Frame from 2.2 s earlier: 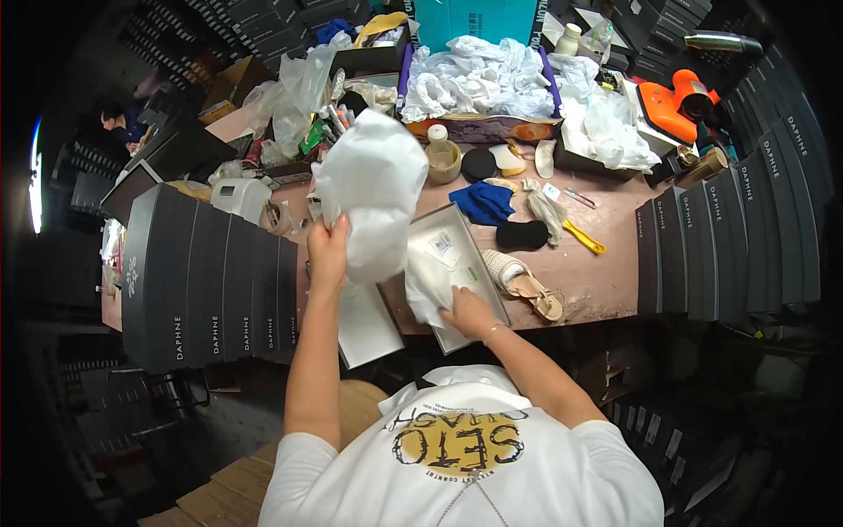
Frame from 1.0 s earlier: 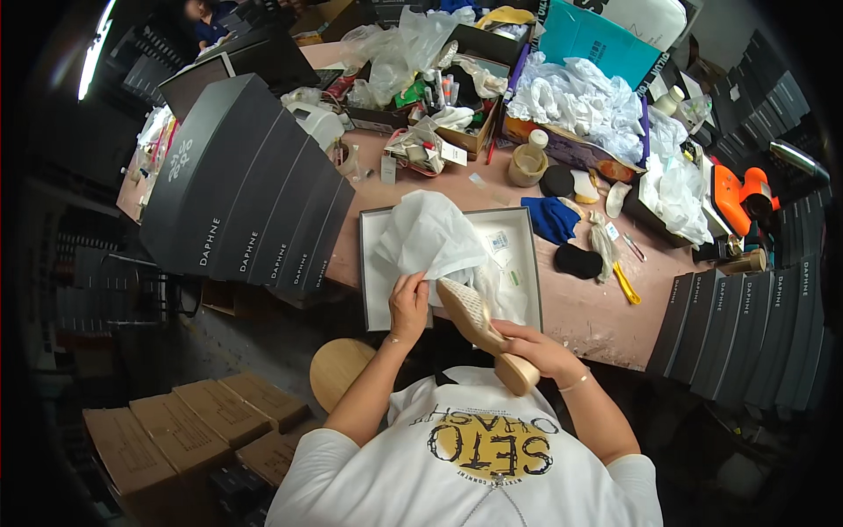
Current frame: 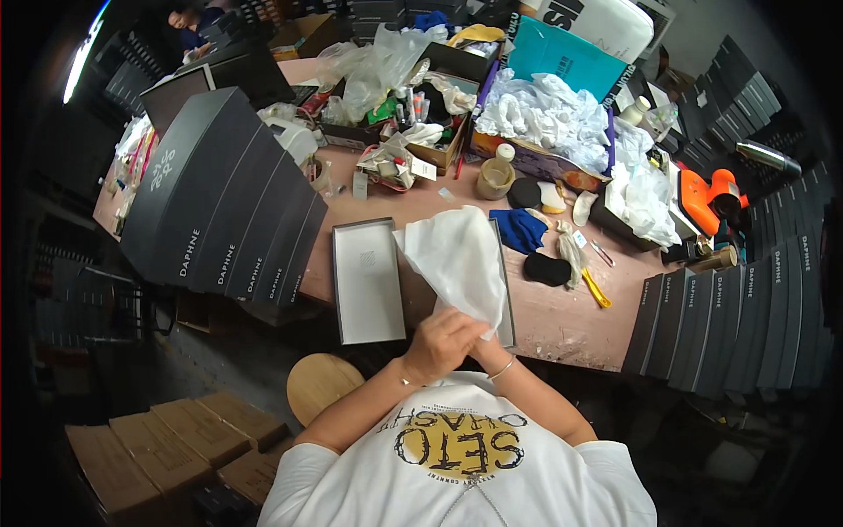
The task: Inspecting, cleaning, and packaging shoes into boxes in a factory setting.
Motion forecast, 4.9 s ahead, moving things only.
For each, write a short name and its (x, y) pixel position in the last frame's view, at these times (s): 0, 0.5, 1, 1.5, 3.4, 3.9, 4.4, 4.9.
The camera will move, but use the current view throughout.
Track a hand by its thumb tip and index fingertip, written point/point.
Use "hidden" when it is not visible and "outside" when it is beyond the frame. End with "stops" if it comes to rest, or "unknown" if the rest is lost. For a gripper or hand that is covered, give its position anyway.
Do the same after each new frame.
white fabric shoe bag: (458, 261) (469, 284) (446, 284) (444, 299) (440, 318) hidden hidden hidden
dark gray shoebox lid: hidden hidden hidden hidden hidden (476, 276) (493, 283) (449, 260)
dark gray shoebox base with wrapped shoes: hidden hidden hidden hidden hidden (478, 284) (489, 294) (498, 279)
left hand: (473, 342)/(482, 332) (487, 355)/(494, 341) (439, 321)/(436, 302) (395, 282)/(392, 244) (516, 319)/(515, 276) (430, 264)/(431, 258) (450, 268)/(453, 282) (394, 255)/(424, 257)
right hand: (454, 299)/(449, 282) (454, 294)/(450, 272) (426, 326)/(421, 301) (471, 356)/(482, 318) unknown

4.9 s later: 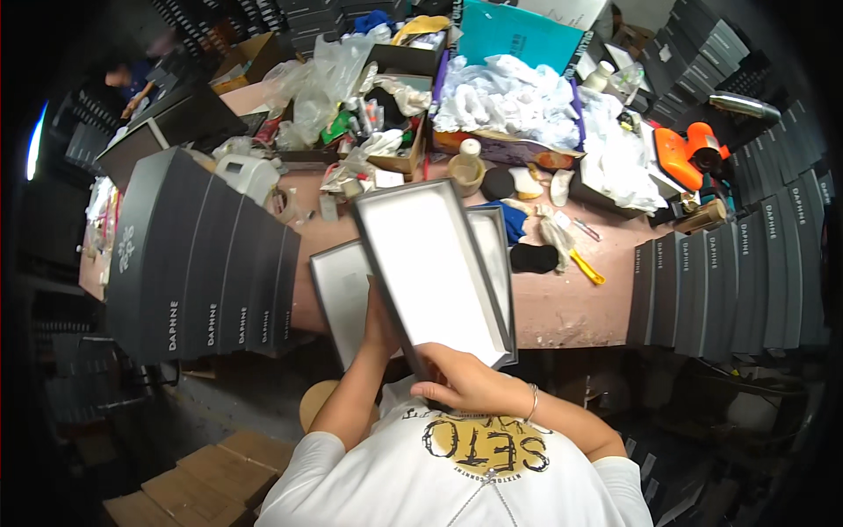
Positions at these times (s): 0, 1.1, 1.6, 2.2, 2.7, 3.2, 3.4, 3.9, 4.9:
dark gray shoebox lid with stamp inside: (345, 296) hidden (361, 300) (370, 302) (362, 287) (451, 231) (571, 263) (556, 281) (555, 292)
dark gray shoebox lid: (432, 274) (370, 300) (310, 326) (300, 335) (283, 346) (319, 297) (338, 287) stops
left hand: (375, 279)/(406, 273) (312, 292)/(350, 278) (287, 352)/(273, 328) (290, 361)/(262, 336) (272, 379)/(243, 353) (295, 313)/(277, 294) (360, 303)/(335, 269) (526, 264)/(543, 269) (463, 314)/(471, 307)
right hand: (420, 391)/(420, 356) (445, 338)/(443, 306) (388, 339)/(381, 318) (397, 323)/(395, 315) (382, 274)/(370, 253) (524, 214)/(513, 188) (638, 246)/(638, 228) (572, 267)/(572, 256) (563, 308)/(543, 302)

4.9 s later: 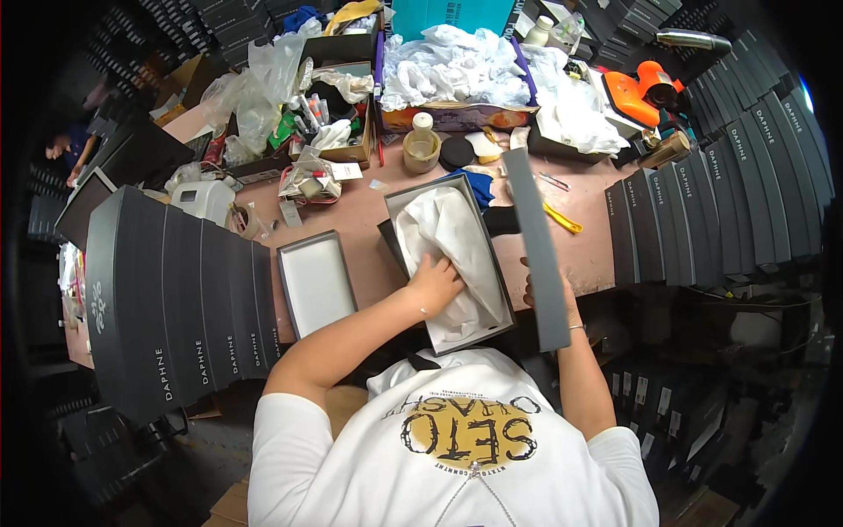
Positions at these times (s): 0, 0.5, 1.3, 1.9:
dark gray shoebox lid with stamp inside: (536, 248) (477, 251) (427, 254) (819, 217)
dark gray shoebox base with wrapped shoes: (449, 262) (449, 262) (441, 273) (820, 290)
left hand: (449, 290)/(455, 281) (435, 308)/(445, 296) (385, 257)/(395, 256) (736, 126)/(747, 108)
right hand: (548, 262)/(526, 261) (516, 247)/(497, 254) (455, 252)/(460, 243) unknown

